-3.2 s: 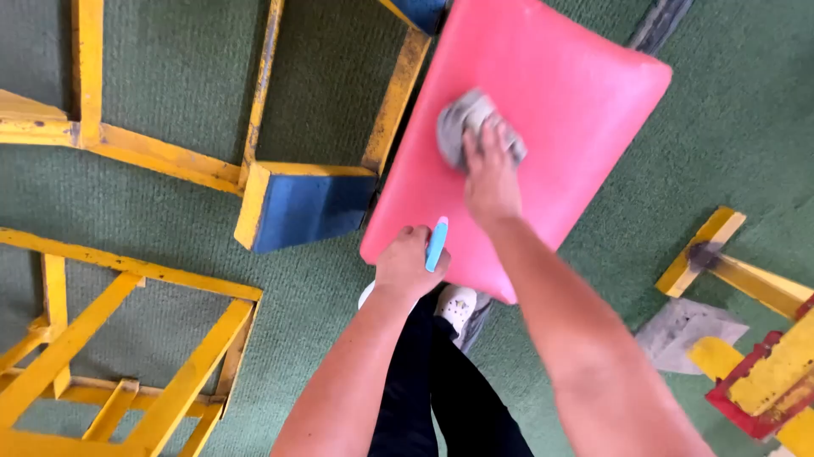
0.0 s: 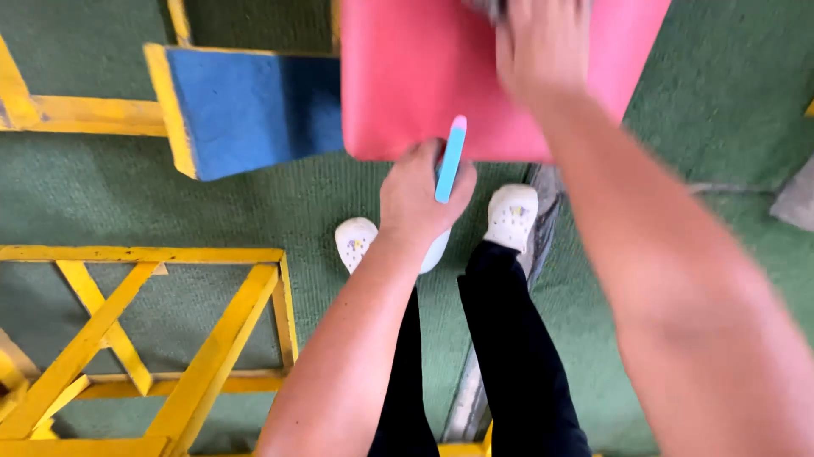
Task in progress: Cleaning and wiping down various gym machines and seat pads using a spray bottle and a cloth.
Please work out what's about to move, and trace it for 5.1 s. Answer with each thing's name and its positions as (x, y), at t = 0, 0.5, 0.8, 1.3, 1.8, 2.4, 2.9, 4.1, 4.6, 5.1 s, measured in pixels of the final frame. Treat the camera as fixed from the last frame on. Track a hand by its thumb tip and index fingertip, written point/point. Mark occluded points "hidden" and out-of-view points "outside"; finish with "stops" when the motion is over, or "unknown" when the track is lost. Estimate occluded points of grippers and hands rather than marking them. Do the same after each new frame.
white spray bottle with blue trigger head: (446, 182) (485, 166) (478, 144) (498, 179) (481, 189) (515, 176) (602, 171) (511, 130) (425, 137) (357, 178)
gray cleaning cloth: (490, 8) (528, 108) (532, 120) (539, 138) (534, 151) (586, 60) (638, 100) (539, 31) (445, 53) hidden
left hand: (464, 165)/(446, 159) (510, 144)/(490, 136) (505, 119)/(483, 113) (527, 162)/(502, 149) (513, 177)/(496, 167) (551, 155)/(524, 138) (635, 153)/(603, 139) (543, 99)/(513, 94) (439, 117)/(414, 109) (365, 156)/(348, 150)
right hand: (499, 66)/(499, 8) (510, 141)/(506, 98) outside/(509, 7) (529, 172)/(545, 126) (514, 185)/(544, 146) (580, 119)/(590, 62) (603, 169)/(615, 116) (541, 93)/(520, 54) (476, 115)/(440, 74) unknown

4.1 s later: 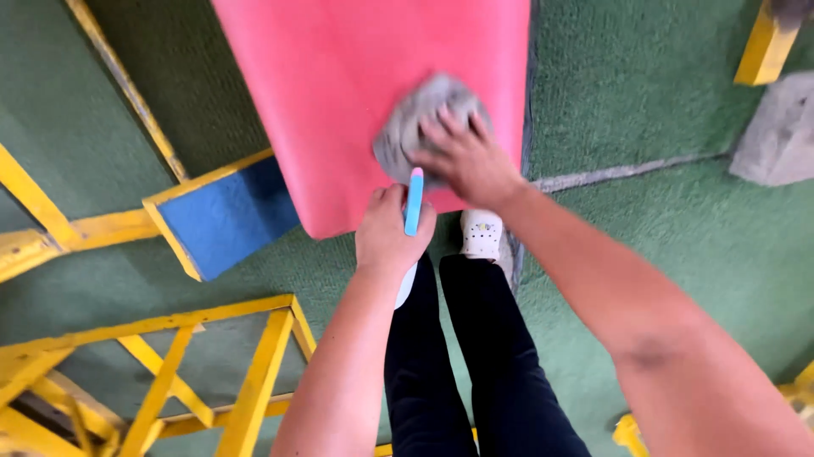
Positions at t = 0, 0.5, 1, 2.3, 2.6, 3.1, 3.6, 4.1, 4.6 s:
white spray bottle with blue trigger head: (412, 221) (352, 236) (317, 261) outside outside hidden hidden hidden hidden
gray cleaning cloth: (430, 129) (365, 155) hidden (509, 259) outside hidden hidden hidden hidden
left hand: (428, 198)/(411, 191) (357, 223)/(342, 215) (318, 247)/(308, 241) (396, 445)/(368, 402) unknown
right hand: (443, 172)/(419, 149) (400, 193)/(364, 172) unknown

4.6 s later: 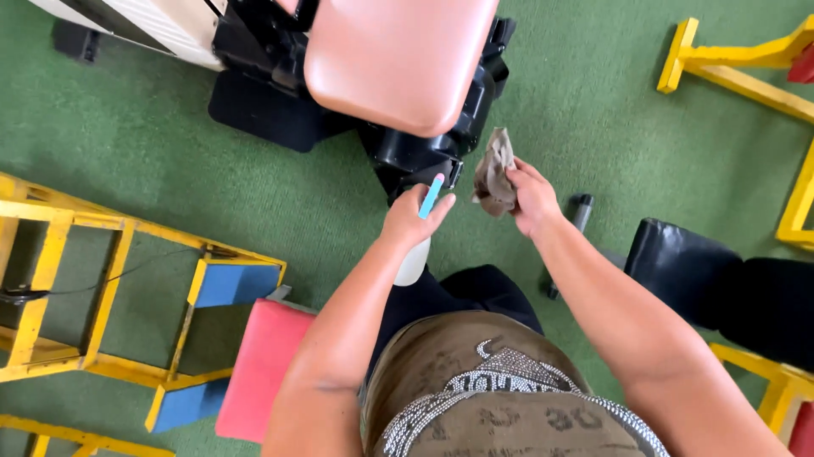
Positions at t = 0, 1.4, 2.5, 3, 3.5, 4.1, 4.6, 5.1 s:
white spray bottle with blue trigger head: (426, 209) (493, 87) (484, 145) (502, 142) (531, 87) (529, 86) (535, 77) (534, 48)
gray cleaning cloth: (496, 173) outside (476, 22) (436, 131) (479, 25) (484, 7) (460, 76) outside
left hand: (451, 199)/(431, 199) (500, 57)/(487, 84) (488, 116)/(480, 145) (490, 115)/(494, 136) (518, 61)/(520, 84) (517, 62)/(519, 83) (520, 48)/(524, 69) (523, 18)/(525, 43)
right hand: (509, 168)/(504, 155) outside (507, 33)/(488, 39) (473, 123)/(455, 133) (516, 17)/(494, 38) outside/(500, 18) (495, 67)/(478, 80) outside

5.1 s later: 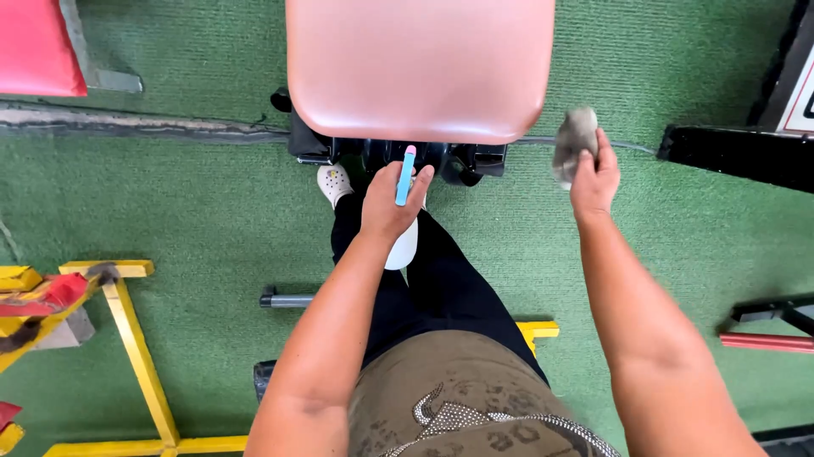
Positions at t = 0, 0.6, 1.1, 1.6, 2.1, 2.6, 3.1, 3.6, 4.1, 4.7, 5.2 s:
white spray bottle with blue trigger head: (402, 196) (308, 169) (249, 135) (243, 124) (257, 102) (257, 94) (242, 77) (241, 77) (234, 80) (296, 129) (356, 151)
gray cleaning cloth: (575, 146) (359, 88) (293, 11) outside (332, 109) (312, 56) outside outside (320, 73) (330, 46) (433, 84)
left hand: (429, 169)/(410, 183) (328, 136)/(318, 147) (264, 101)/(261, 121) (259, 96)/(253, 119) (275, 76)/(264, 94) (279, 71)/(265, 87) (261, 43)/(253, 72) (259, 43)/(254, 73) (256, 45)/(249, 66) (323, 99)/(309, 119) (387, 121)/(372, 133)
right hand: (582, 150)/(596, 126) (362, 132)/(348, 97) (292, 61)/(272, 27) (283, 8)/outside (330, 153)/(311, 130) (310, 106)/(293, 77) (288, 18)/(285, 0) outside (326, 118)/(299, 87) (339, 96)/(320, 63) (428, 130)/(420, 97)

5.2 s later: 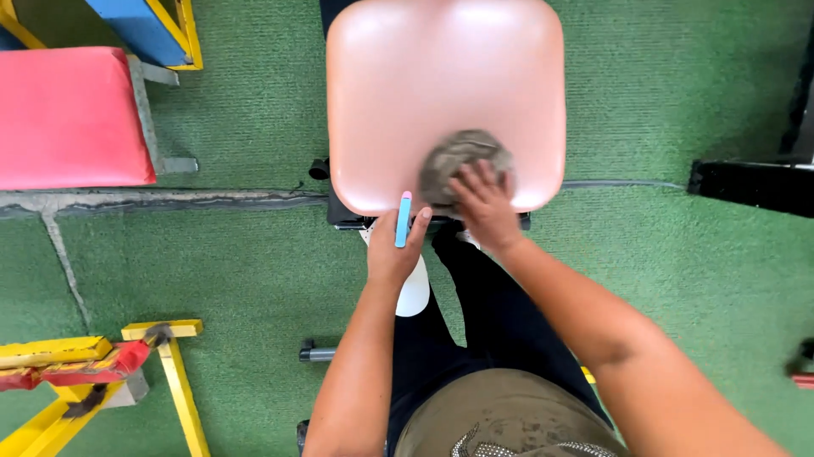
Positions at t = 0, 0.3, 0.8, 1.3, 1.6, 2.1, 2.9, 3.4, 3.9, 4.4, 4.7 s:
white spray bottle with blue trigger head: (401, 239) (416, 237) (533, 220) (523, 208) (531, 190) (548, 172) (517, 204) (466, 198) (412, 187) (399, 170) (396, 191)
gray cleaning cloth: (464, 169) (446, 170) (588, 198) (543, 132) (548, 99) (542, 57) (547, 122) (510, 160) (488, 43) (477, 119) (469, 43)
left hand: (428, 213)/(414, 220) (449, 215)/(426, 220) (569, 213)/(531, 215) (562, 195)/(521, 207) (572, 176)/(533, 185) (590, 156)/(549, 166) (554, 181)/(519, 199) (499, 172)/(473, 191) (446, 168)/(424, 186) (434, 159)/(406, 170) (419, 185)/(398, 180)
right hand: (462, 208)/(453, 181) (455, 206)/(442, 183) (601, 203)/(595, 193) (528, 161)/(539, 126) (542, 132)/(549, 101) (542, 70)/(561, 46) (529, 154)/(542, 119) (499, 197)/(496, 164) (466, 75)/(476, 41) (455, 149)/(466, 116) (446, 76)/(454, 41)

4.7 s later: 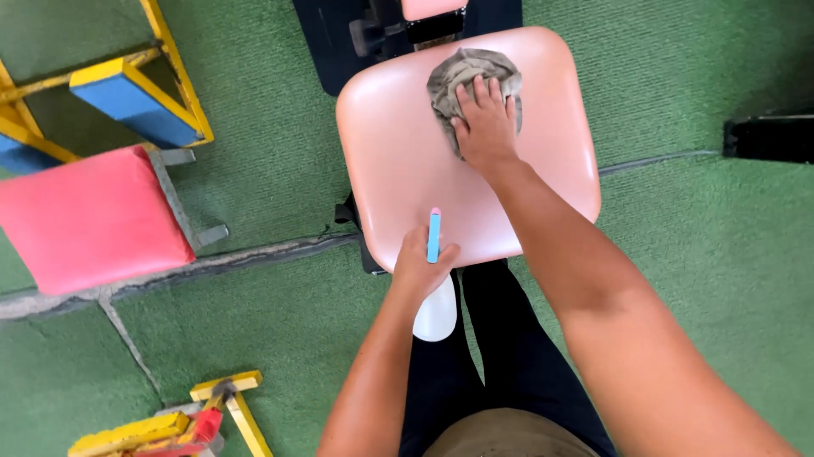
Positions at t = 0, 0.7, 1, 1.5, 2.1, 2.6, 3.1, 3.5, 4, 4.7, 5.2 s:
white spray bottle with blue trigger head: (432, 255) (402, 262) (407, 241) (401, 197) (452, 188) (375, 227) (376, 222) (411, 195) (435, 203) (529, 279) (500, 306)
gray cleaning cloth: (473, 93) (415, 131) (467, 204) (398, 102) (553, 71) (380, 147) (369, 85) (533, 38) (471, 82) (569, 198) (501, 167)
left hand: (454, 247)/(432, 243) (421, 254)/(398, 237) (424, 235)/(403, 226) (428, 176)/(405, 195) (499, 120)/(448, 146) (404, 156)/(372, 172) (391, 160)/(377, 190) (438, 123)/(413, 158) (468, 138)/(440, 170) (573, 217)/(533, 215) (515, 243)/(492, 255)
right hand: (456, 128)/(457, 93) (414, 165)/(400, 134) (474, 238)/(453, 211) (404, 137)/(394, 105) (546, 75)/(552, 56) (387, 189)/(370, 161) (361, 99)/(358, 76) (532, 42)/(540, 40) (479, 121)/(468, 91) (552, 241)/(564, 201) (501, 203)/(494, 167)

